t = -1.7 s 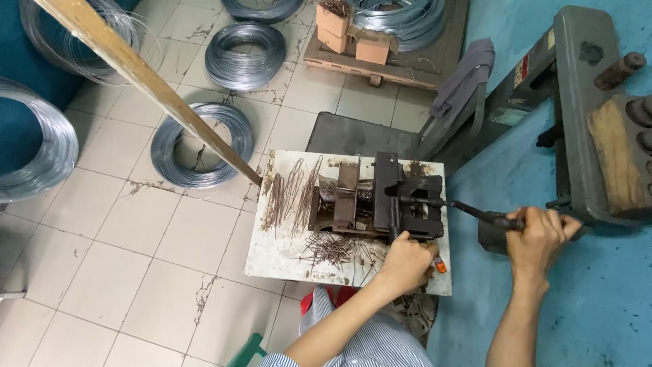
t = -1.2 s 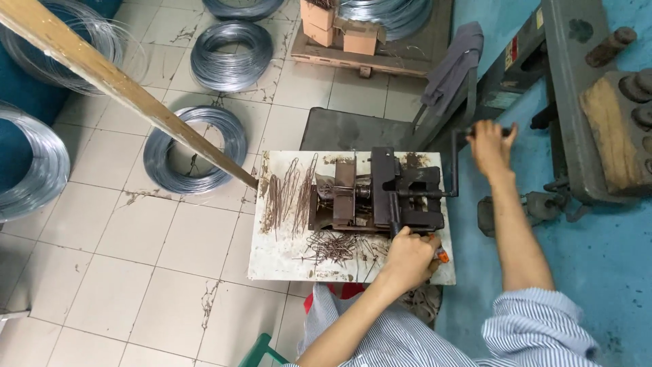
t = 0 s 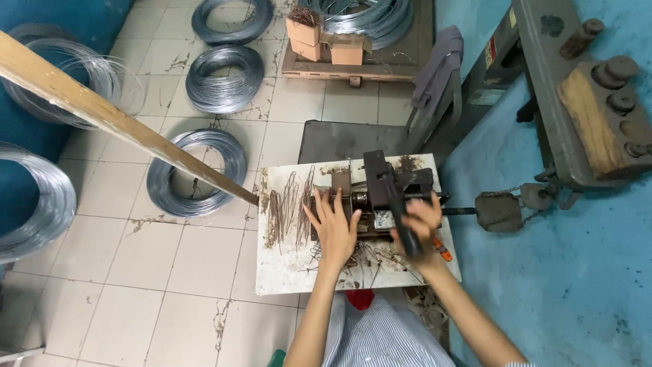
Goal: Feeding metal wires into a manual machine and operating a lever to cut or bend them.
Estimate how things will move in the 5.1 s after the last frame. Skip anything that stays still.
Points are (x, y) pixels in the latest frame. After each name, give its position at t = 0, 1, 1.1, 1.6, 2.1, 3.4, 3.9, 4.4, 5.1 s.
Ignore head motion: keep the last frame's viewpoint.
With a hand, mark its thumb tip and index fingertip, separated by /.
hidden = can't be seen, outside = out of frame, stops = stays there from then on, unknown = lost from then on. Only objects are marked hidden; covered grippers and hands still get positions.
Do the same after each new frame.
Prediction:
black metal crank handle: (450, 210) (450, 210) (450, 210) (467, 211) (450, 197) (453, 202) stops
black hinged clamp lever: (395, 204) (366, 98) stops
left hand: (360, 208)/(341, 190) (365, 214)/(344, 193) (363, 213)/(344, 194) (360, 217)/(345, 193) (339, 205)/(321, 185) (324, 215)/(322, 201) (294, 245)/(287, 237) (298, 242)/(292, 239) (296, 235)/(296, 231)
right hand: (390, 228)/(404, 220) (376, 93)/(376, 84) (392, 117)/(395, 113) (443, 184)/(436, 197) (464, 184)/(455, 191) (363, 198)/(362, 194) (346, 220)/(346, 220) (318, 255)/(314, 247) (307, 248)/(305, 232)

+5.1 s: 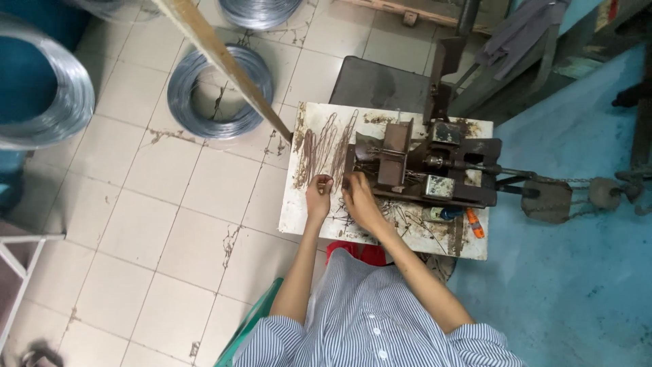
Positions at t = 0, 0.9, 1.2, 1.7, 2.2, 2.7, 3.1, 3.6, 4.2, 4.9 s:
left hand: (331, 180)/(331, 176) (354, 174)/(359, 166) (365, 172)/(368, 163) (383, 170)/(393, 149) (382, 176)/(399, 153) (384, 178)/(399, 157) (388, 181)/(396, 157) (413, 189)/(403, 154) (407, 191)/(416, 157) (406, 191)/(412, 147)
right hand: (344, 196)/(344, 179) (451, 163)/(449, 160) (450, 160)/(449, 158) (433, 161)/(432, 159) (446, 162)/(457, 161) (442, 165)/(447, 169) (410, 191)/(413, 190) (393, 217)/(399, 203) (520, 165)/(550, 167) (513, 164)/(518, 164)

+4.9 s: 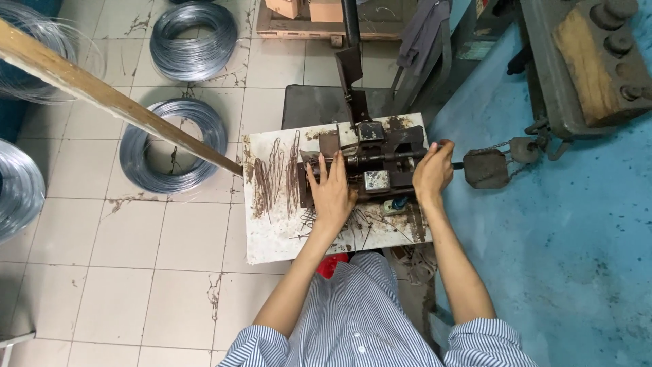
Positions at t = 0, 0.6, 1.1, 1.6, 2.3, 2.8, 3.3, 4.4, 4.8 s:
black metal crank handle: (440, 155) (441, 158) (431, 117) (441, 107) (439, 155) (435, 153) (441, 158) (449, 162) (443, 160)
black hinged clamp lever: (352, 51) (352, 51) (352, 51) (352, 51) (352, 51) (352, 51) (352, 51) (379, 131) (382, 168)
left hand: (350, 193)/(341, 152) (348, 194)/(334, 153) (345, 195)/(336, 158) (343, 194)/(335, 155) (346, 196)/(337, 157) (349, 196)/(336, 156) (352, 126)/(331, 106) (445, 145)/(439, 141) (425, 234)/(410, 230)
right hand: (435, 144)/(441, 143) (439, 141)/(430, 161) (435, 142)/(433, 131) (434, 143)/(435, 126) (438, 147)/(436, 162) (438, 144)/(440, 159) (442, 145)/(437, 150) (438, 146)/(432, 154) (441, 144)/(433, 154)

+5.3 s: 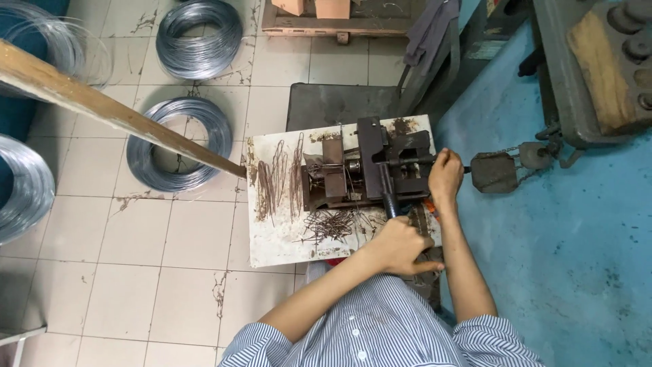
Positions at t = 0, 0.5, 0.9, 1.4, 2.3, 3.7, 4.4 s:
black metal crank handle: (448, 164) (444, 167) (438, 176) (462, 187) (437, 131) (468, 157) (446, 116)
left hand: (440, 270)/(413, 255) (419, 246)/(416, 242) (418, 239)/(421, 233) (422, 235)/(407, 249) (434, 249)/(424, 237) (431, 240)/(411, 253) (437, 236)/(423, 232)
right hand: (446, 150)/(438, 158) (452, 151)/(448, 152) (442, 201)/(442, 188) (496, 195)/(508, 199) (448, 111)/(445, 97) (511, 140)/(514, 145) (460, 95)/(460, 72)

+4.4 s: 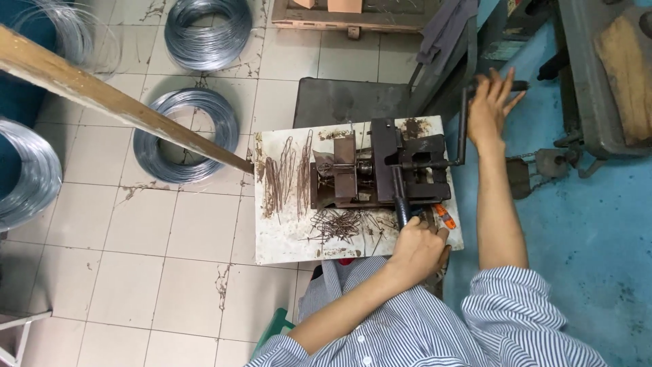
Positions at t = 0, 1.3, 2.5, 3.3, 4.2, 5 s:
black metal crank handle: (464, 122) (455, 192) (492, 138) (449, 124) (494, 162) (466, 196)
left hand: (451, 247)/(436, 242) (438, 239)/(441, 231) (435, 244)/(425, 256) (450, 247)/(440, 240) (442, 244)/(432, 256) (453, 247)/(444, 242)
right hand: (479, 101)/(480, 78) (463, 221)/(458, 212) (528, 132)/(539, 120) (462, 102)/(458, 88) (530, 140)/(535, 154) (478, 230)/(483, 224)

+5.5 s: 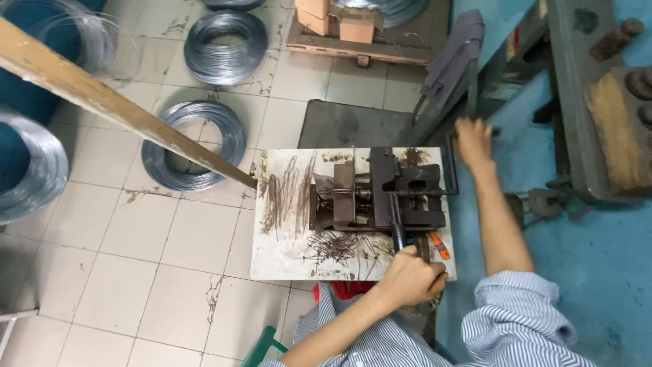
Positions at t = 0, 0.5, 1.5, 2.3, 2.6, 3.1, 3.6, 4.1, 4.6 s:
black metal crank handle: (451, 159) (459, 228) (462, 229) (456, 252) (456, 252) (453, 227) (460, 194) (459, 204) (457, 211)
black hinged clamp lever: (393, 207) (394, 206) (394, 207) (393, 217) (401, 187) (377, 90) stops
left hand: (441, 272)/(427, 284) (443, 272)/(427, 281) (443, 270)/(431, 277) (355, 216)/(339, 184) (359, 216)/(342, 190) (359, 215)/(344, 188) (355, 215)/(343, 190) (356, 217)/(338, 181) (354, 209)/(340, 184)
right hand: (458, 137)/(457, 121) (479, 257)/(481, 256) (473, 269)/(475, 262) (386, 272)/(393, 242) (392, 199)/(405, 185) (445, 175)/(453, 169) (462, 183)/(451, 188) (442, 184)/(453, 181) (378, 189)/(379, 183)

